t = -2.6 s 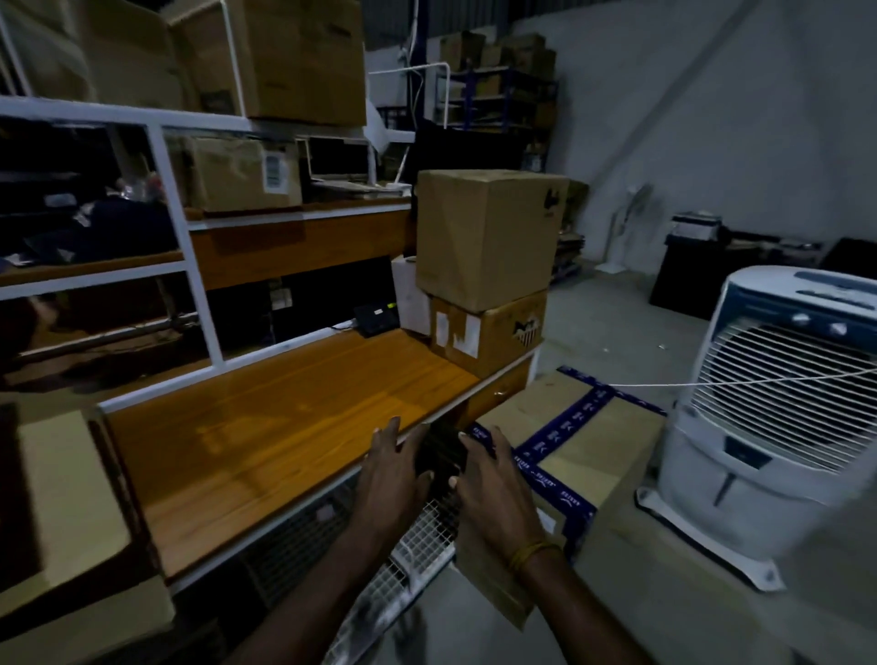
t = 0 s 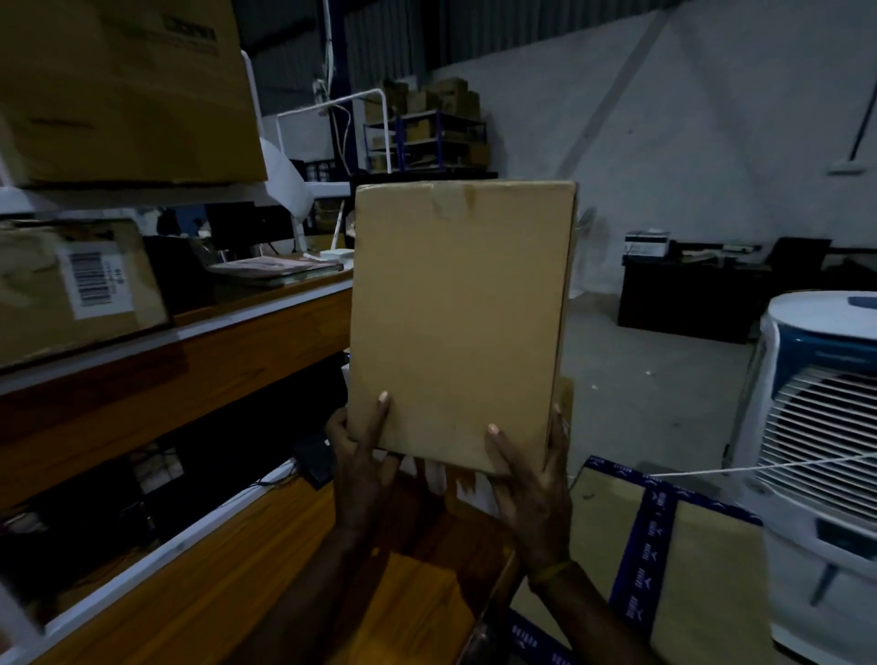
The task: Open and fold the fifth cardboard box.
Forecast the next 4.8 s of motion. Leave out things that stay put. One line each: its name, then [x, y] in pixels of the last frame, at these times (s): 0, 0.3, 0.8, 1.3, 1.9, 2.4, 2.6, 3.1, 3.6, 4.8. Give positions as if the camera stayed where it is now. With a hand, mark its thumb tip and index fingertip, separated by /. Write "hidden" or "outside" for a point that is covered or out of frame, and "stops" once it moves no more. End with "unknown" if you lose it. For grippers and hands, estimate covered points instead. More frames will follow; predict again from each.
plain tan cardboard box: [459, 322] [409, 334] outside outside outside outside outside outside outside outside
left hand: [394, 446]/[379, 391] [337, 496]/[323, 441] [204, 628]/[158, 583] outside outside [181, 636]/[121, 579] [222, 650]/[146, 601] [211, 628]/[159, 631] [211, 648]/[235, 588] [338, 551]/[363, 456]
right hand: [489, 469]/[501, 418] [462, 506]/[461, 467] [351, 532]/[346, 494] [357, 606]/[342, 563] outside/[406, 582] [340, 537]/[332, 466] [332, 560]/[334, 481] [289, 603]/[319, 502] [282, 648]/[273, 556] [416, 505]/[409, 429]

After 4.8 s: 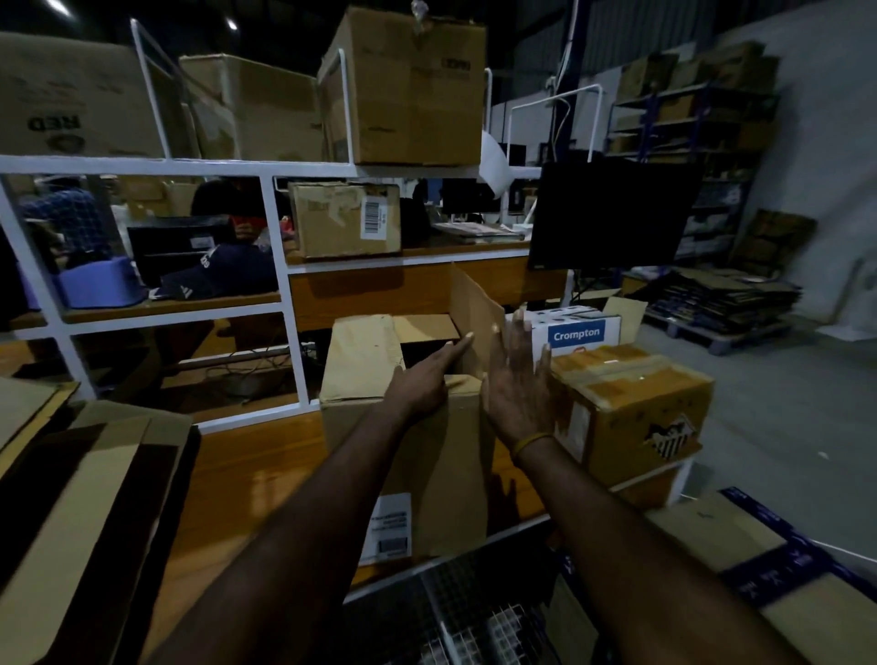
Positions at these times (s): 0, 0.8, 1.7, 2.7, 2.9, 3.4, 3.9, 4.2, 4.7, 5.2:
plain tan cardboard box: [408, 432] [405, 435] [406, 439] [389, 436] [389, 432] [389, 433] [375, 436] [378, 452] [384, 463] [383, 449]
left hand: [442, 379]/[470, 335] [439, 379]/[430, 378] [355, 410]/[367, 369] [320, 386]/[323, 382] [331, 386]/[345, 377] [356, 365]/[364, 347] [353, 336]/[346, 306] [361, 349]/[358, 339] [362, 458]/[363, 423] [336, 457]/[356, 395]
right hand: [492, 376]/[499, 328] [484, 375]/[487, 376] [383, 387]/[380, 343] [346, 381]/[349, 377] [364, 381]/[368, 389] [367, 352]/[380, 339] [377, 334]/[384, 304] [399, 344]/[402, 339] [400, 438]/[398, 423] [406, 439]/[399, 394]

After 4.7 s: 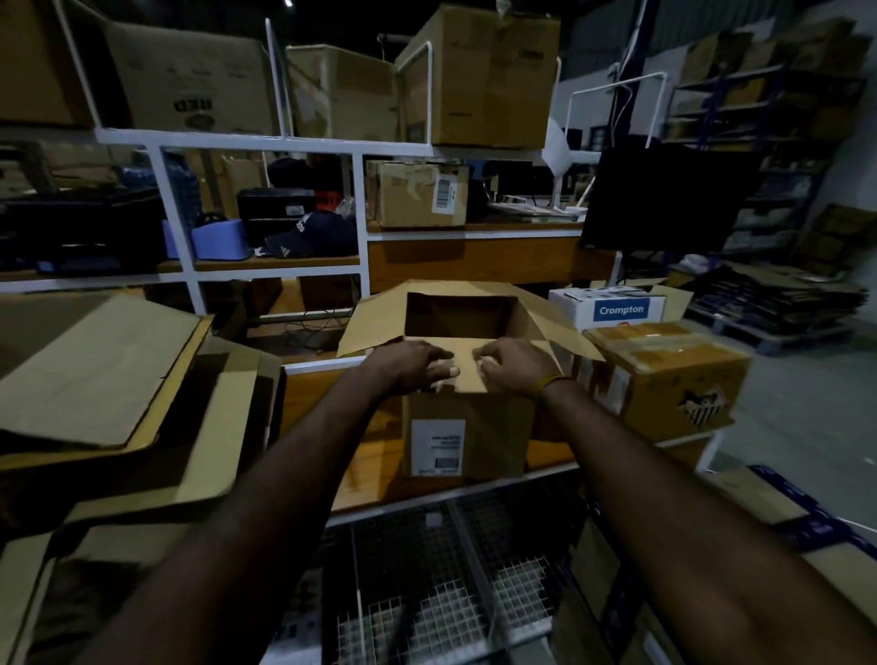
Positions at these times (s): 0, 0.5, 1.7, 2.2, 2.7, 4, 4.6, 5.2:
plain tan cardboard box: [466, 381] [461, 376] [459, 381] [461, 367] [458, 368] [461, 375] [461, 378] [459, 400]
left hand: [454, 371]/[450, 351] [426, 377]/[442, 333] [440, 338]/[452, 311] [440, 304]/[443, 264] [435, 313]/[436, 274] [430, 338]/[426, 303] [426, 351]/[411, 358] [425, 402]/[415, 366]
right hand: [479, 363]/[475, 355] [479, 370]/[474, 335] [469, 341]/[476, 311] [472, 313]/[478, 274] [476, 308]/[477, 277] [491, 337]/[510, 312] [501, 352]/[522, 351] [491, 401]/[517, 371]

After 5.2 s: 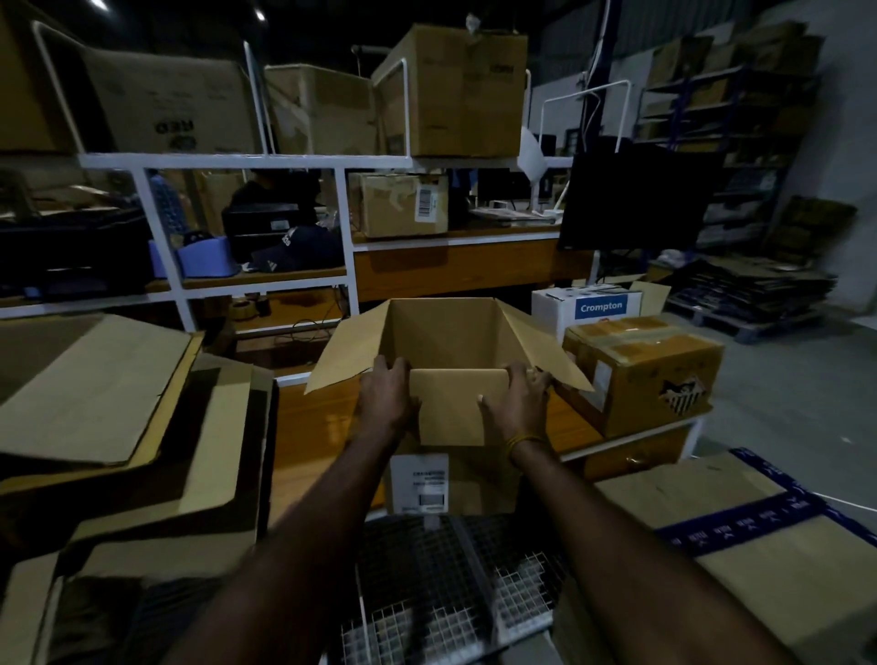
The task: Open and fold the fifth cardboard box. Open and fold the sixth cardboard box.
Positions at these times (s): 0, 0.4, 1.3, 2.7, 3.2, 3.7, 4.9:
plain tan cardboard box: [449, 400] [416, 405] outside outside outside outside [89, 367]
left hand: [417, 404]/[405, 370] [367, 390]/[357, 352] outside outside outside outside [467, 467]/[479, 404]
right hand: [480, 399]/[503, 369] [448, 388]/[474, 356] outside outside outside outside [493, 470]/[515, 427]

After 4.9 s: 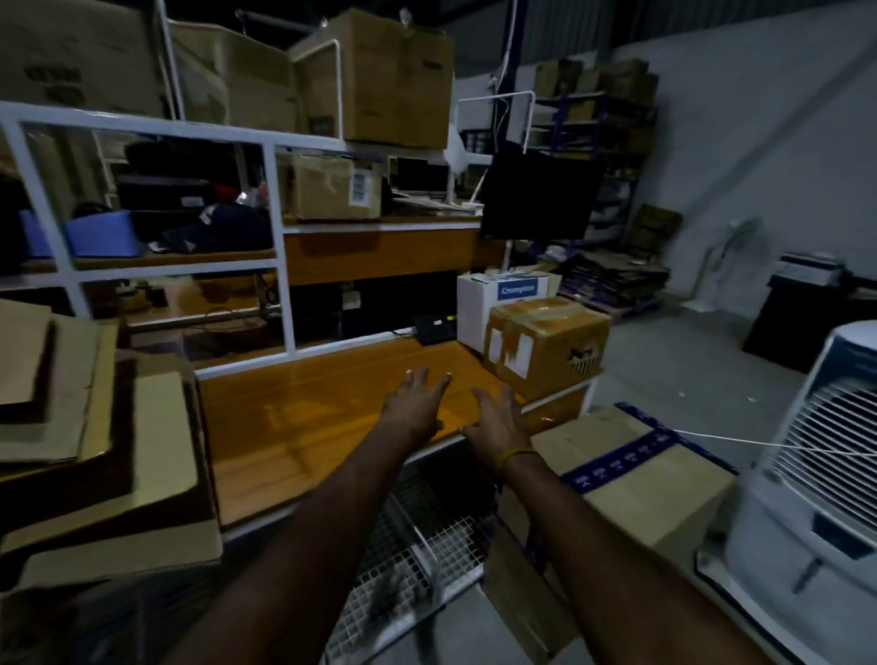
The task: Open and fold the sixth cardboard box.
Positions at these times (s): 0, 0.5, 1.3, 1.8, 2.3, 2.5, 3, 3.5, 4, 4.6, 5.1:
orange-brown taped cardboard box with white labels: [545, 344] [545, 344] [545, 344] [545, 347] [545, 349] [543, 348] [512, 360] [440, 374] [383, 375] [384, 352] [373, 326]
left hand: [438, 424]/[444, 368] [476, 393]/[482, 349] [506, 349]/[512, 324] unknown
right hand: [463, 423]/[476, 385] [489, 395]/[503, 361] [509, 347]/[523, 329] unknown

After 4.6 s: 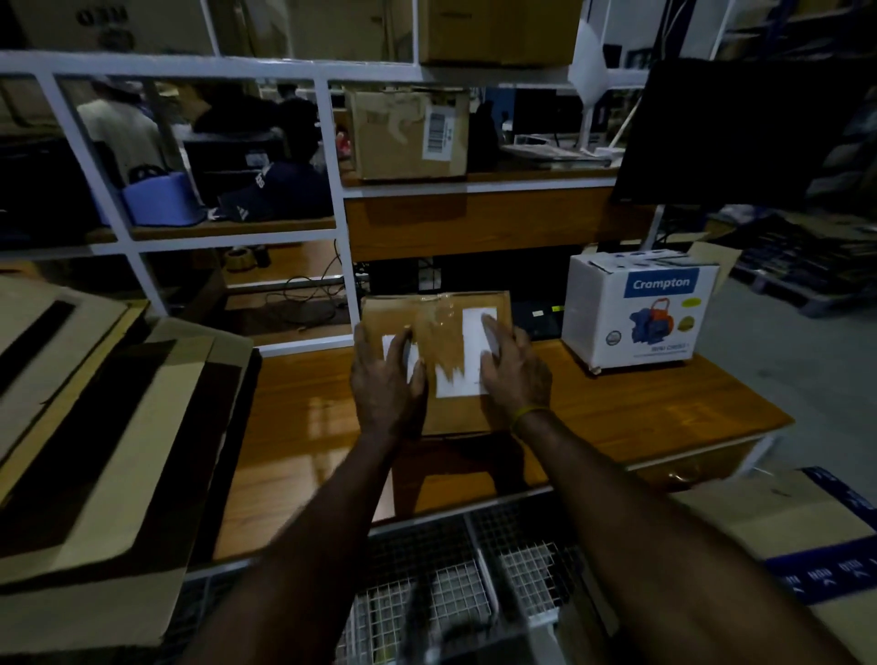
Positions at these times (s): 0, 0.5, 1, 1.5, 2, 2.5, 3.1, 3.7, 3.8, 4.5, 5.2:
orange-brown taped cardboard box with white labels: [438, 363] [425, 327] [434, 323] [437, 361] [438, 350] [439, 361] [435, 396] [430, 398] [427, 400] [423, 385] [435, 392]
left hand: [422, 364]/[404, 330] [413, 319]/[400, 283] [431, 367]/[417, 316] [417, 333]/[409, 298] [424, 369]/[403, 309] [417, 321]/[410, 293] [422, 363]/[429, 352] [424, 364]/[444, 343] [427, 359]/[445, 337] [466, 381]/[507, 341] [463, 376]/[468, 372]
right hand: [486, 353]/[490, 315] [453, 409]/[451, 324] [475, 372]/[476, 314] [477, 323]/[492, 286] [463, 361]/[516, 310] [457, 313]/[479, 281] [430, 368]/[451, 343] [434, 370]/[458, 356] [441, 360]/[455, 354] [490, 381]/[516, 335] [515, 385]/[512, 382]

